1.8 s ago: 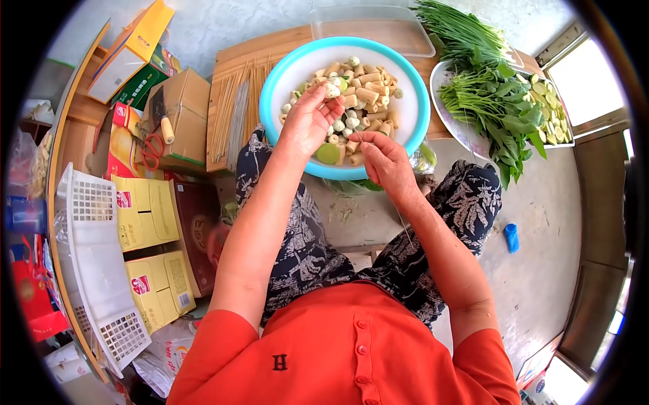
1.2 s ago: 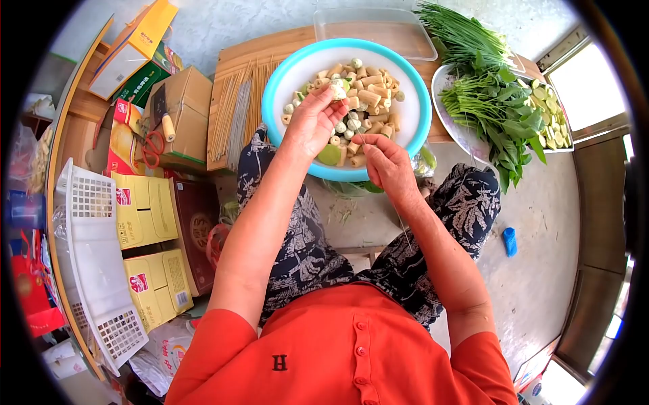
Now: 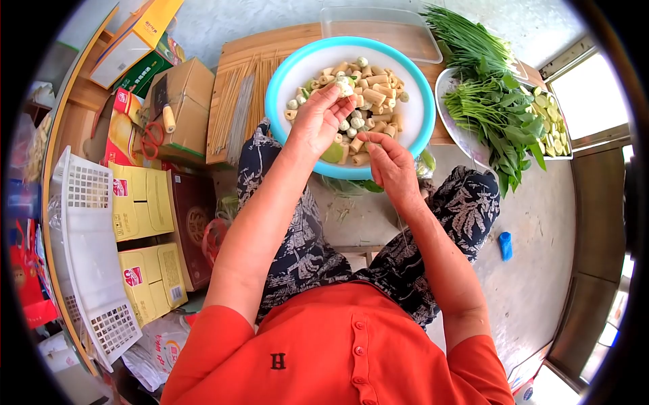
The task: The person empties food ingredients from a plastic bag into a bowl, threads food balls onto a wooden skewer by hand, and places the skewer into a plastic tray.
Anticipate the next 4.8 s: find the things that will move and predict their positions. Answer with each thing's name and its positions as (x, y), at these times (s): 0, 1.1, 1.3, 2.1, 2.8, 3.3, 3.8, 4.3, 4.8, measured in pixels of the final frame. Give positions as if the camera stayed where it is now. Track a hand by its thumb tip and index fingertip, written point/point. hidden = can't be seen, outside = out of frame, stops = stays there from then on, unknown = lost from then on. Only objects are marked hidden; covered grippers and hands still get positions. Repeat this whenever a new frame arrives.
thin wooden skewer: (375, 162) (408, 165) (406, 168) (395, 160) (387, 161) (381, 162) stops
white green-speckled food ball: (345, 87) (403, 110) (402, 112) (381, 123) (376, 128) (368, 132) stops
left hand: (335, 87)/(341, 84) (352, 99)/(351, 100) (360, 123)/(361, 117) (346, 93)/(350, 89) (342, 90)/(347, 84) (333, 86)/(340, 85) (335, 87)/(341, 85) stops
right hand: (371, 145)/(360, 139) (408, 125)/(396, 125) (407, 131)/(394, 128) (392, 146)/(380, 145) (387, 150)/(375, 151) (380, 153)/(369, 153) stops

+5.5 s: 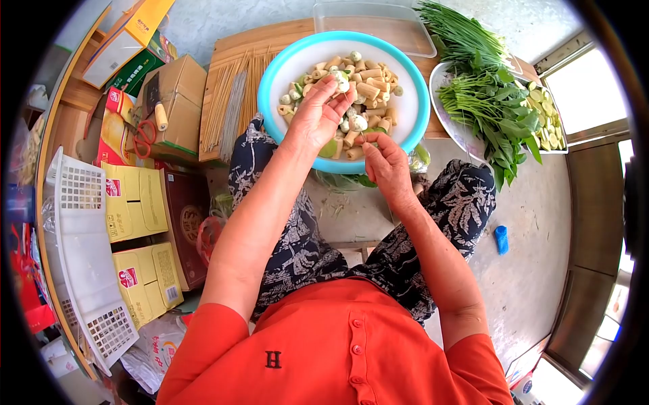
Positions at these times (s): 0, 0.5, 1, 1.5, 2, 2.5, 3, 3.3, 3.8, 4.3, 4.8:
thin wooden skewer: (370, 152) (369, 153) (370, 153) (370, 154) (369, 148) (368, 148) (370, 149) (363, 147) (363, 153) (395, 144) (397, 158)
white green-speckled food ball: (358, 123) (358, 121) (359, 121) (359, 121) (355, 115) (354, 116) (358, 113) (346, 106) (344, 112) (388, 102) (391, 113)
white green-speckled food ball: (341, 82) (344, 86) (347, 88) (349, 91) (340, 84) (339, 85) (352, 98) (340, 91) (338, 96) (387, 88) (387, 98)
left hand: (335, 82)/(334, 79) (337, 84)/(339, 79) (340, 86)/(342, 80) (342, 88)/(345, 82) (326, 78)/(351, 80) (327, 79)/(349, 83) (337, 88)/(361, 93) (325, 84)/(353, 85) (328, 87)/(349, 94) (318, 80)/(324, 81) (333, 130)/(329, 113)
right hand: (366, 145)/(358, 145) (365, 142)/(358, 142) (365, 142)/(358, 142) (366, 142)/(359, 142) (363, 136)/(355, 137) (364, 136)/(356, 138) (365, 128)/(356, 132) (357, 130)/(349, 135) (353, 134)/(349, 139) (392, 118)/(382, 119) (396, 128)/(385, 130)

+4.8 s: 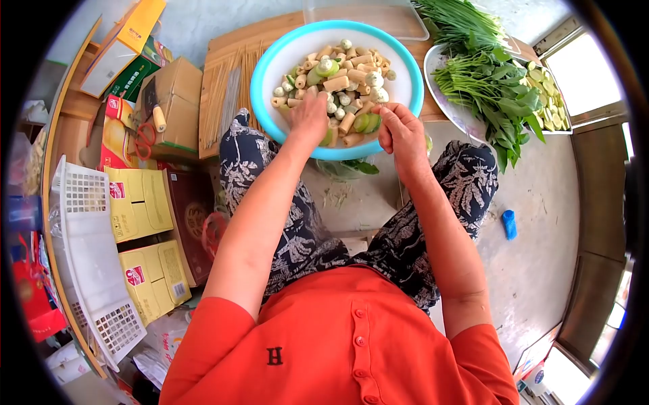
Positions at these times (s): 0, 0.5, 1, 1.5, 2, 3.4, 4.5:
thin wooden skewer: (389, 140) (383, 146) (366, 145) (361, 146) (361, 145) (355, 137) (357, 136)
white green-speckled food ball: (379, 95) (369, 105) (352, 116) (345, 118) (346, 117) (339, 104) (346, 109)
white green-speckled food ball: (374, 80) (363, 89) (341, 100) (334, 103) (335, 104) (331, 90) (340, 94)
white green-speckled food ball: hidden hidden (308, 74) (308, 70) (310, 70) (324, 77) (329, 75)
left hand: (327, 118)/(322, 101) (322, 120)/(312, 107) (304, 74)/(307, 76) (301, 70)/(309, 70) (303, 71)/(309, 69) (326, 77)/(337, 75) (335, 80)/(347, 77)
right hand: (385, 110)/(375, 113) (377, 118)/(368, 124) (362, 129)/(354, 136) (356, 130)/(346, 136) (356, 131)/(347, 137) (354, 128)/(344, 133) (354, 125)/(345, 133)

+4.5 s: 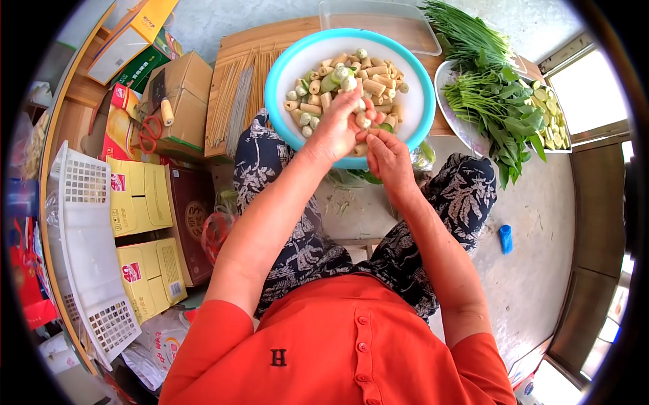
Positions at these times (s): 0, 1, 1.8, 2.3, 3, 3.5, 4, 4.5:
thin wooden skewer: (372, 147) (397, 137) (395, 149) (378, 153) (375, 155) (371, 154) (368, 152) (366, 144)
white green-speckled food ball: (363, 119) (391, 107) (386, 120) (366, 130) (364, 135) (360, 134) (355, 130) (356, 120)
white green-speckled food ball: (359, 104) (389, 93) (381, 105) (359, 115) (354, 119) (352, 118) (348, 115) (348, 105)
white green-speckled food ball: (349, 84) (384, 78) (375, 89) (348, 100) (344, 103) (343, 102) (339, 99) (340, 88)
white green-speckled food ball: hidden hidden (334, 74) (324, 71) (321, 70) (322, 70) (323, 70) (333, 74)
left hand: (355, 90)/(366, 88) (324, 70)/(329, 74) (330, 71)/(333, 72) (316, 66)/(323, 68) (314, 64)/(321, 65) unknown
right hand: (371, 136)/(360, 143) (395, 122)/(382, 125) (394, 135)/(383, 142) (376, 144)/(364, 153) (372, 149)/(362, 157) (370, 148)/(359, 156) (364, 146)/(355, 153) (364, 133)/(353, 140)

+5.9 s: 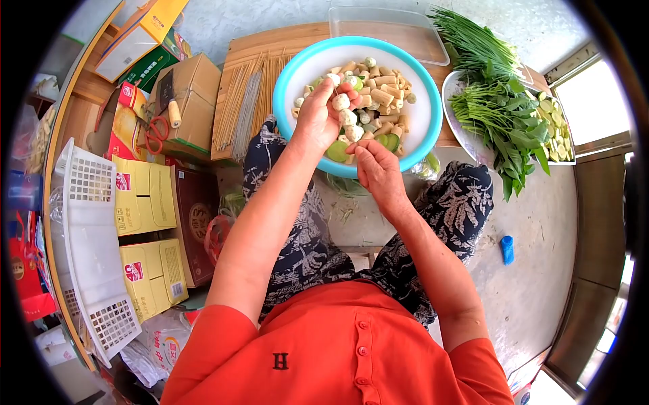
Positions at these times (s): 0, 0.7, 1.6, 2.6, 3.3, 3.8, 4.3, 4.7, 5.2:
thin wooden skewer: (363, 152) (363, 152) (363, 152) (368, 147) (369, 146) (368, 147) (376, 143) (372, 140) (365, 143)
white green-speckled food ball: (354, 133) (353, 134) (353, 133) (362, 126) (361, 120) (359, 122) (367, 120) (359, 112) (340, 98)
white green-speckled food ball: (347, 117) (346, 119) (347, 118) (356, 111) (357, 106) (351, 104) (359, 99) (352, 97) (331, 85)
white green-speckled food ball: (341, 102) (339, 103) (339, 102) (348, 90) (347, 86) (341, 89) (353, 84) (346, 83) (323, 73)
white green-speckled food ball: (333, 80) (330, 80) (331, 80) (342, 75) (340, 74) (334, 77) (348, 72) (340, 71) (316, 62)
left hand: (328, 77)/(342, 78) (322, 78)/(337, 76) (323, 76)/(338, 74) (347, 88)/(359, 89) (355, 97)/(362, 94) (350, 93)/(358, 91) (367, 113)/(370, 103) (356, 100)/(360, 93) (331, 85)/(339, 84)
right hand: (359, 148)/(349, 154) (359, 149)/(350, 156) (360, 147)/(349, 154) (368, 140)/(356, 146) (369, 135)/(357, 141) (367, 136)/(355, 142) (373, 134)/(360, 141) (372, 138)/(358, 141) (373, 156)/(363, 160)

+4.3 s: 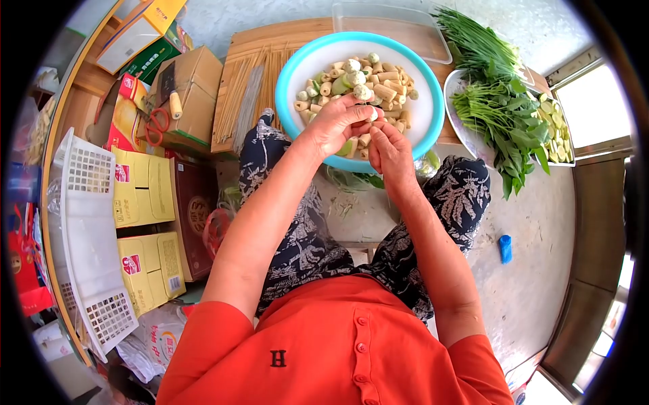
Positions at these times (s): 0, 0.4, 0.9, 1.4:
thin wooden skewer: (378, 137) (375, 134) (368, 137) (432, 51)
white green-speckled food ball: (370, 113) (362, 105) (343, 91) (418, 27)
white green-speckled food ball: (363, 92) (356, 91) (336, 78) (411, 18)
white green-speckled food ball: (357, 78) (350, 76) (328, 66) (404, 10)
white green-speckled food ball: (352, 66) (344, 64) (321, 54) (397, 2)
left hand: (371, 106)/(374, 97) (360, 93)/(364, 87) (335, 78)/(343, 78) (353, 84)/(362, 88)
right hand: (375, 127)/(363, 134) (375, 131)/(361, 134) (376, 149)/(366, 153) (442, 70)/(436, 72)

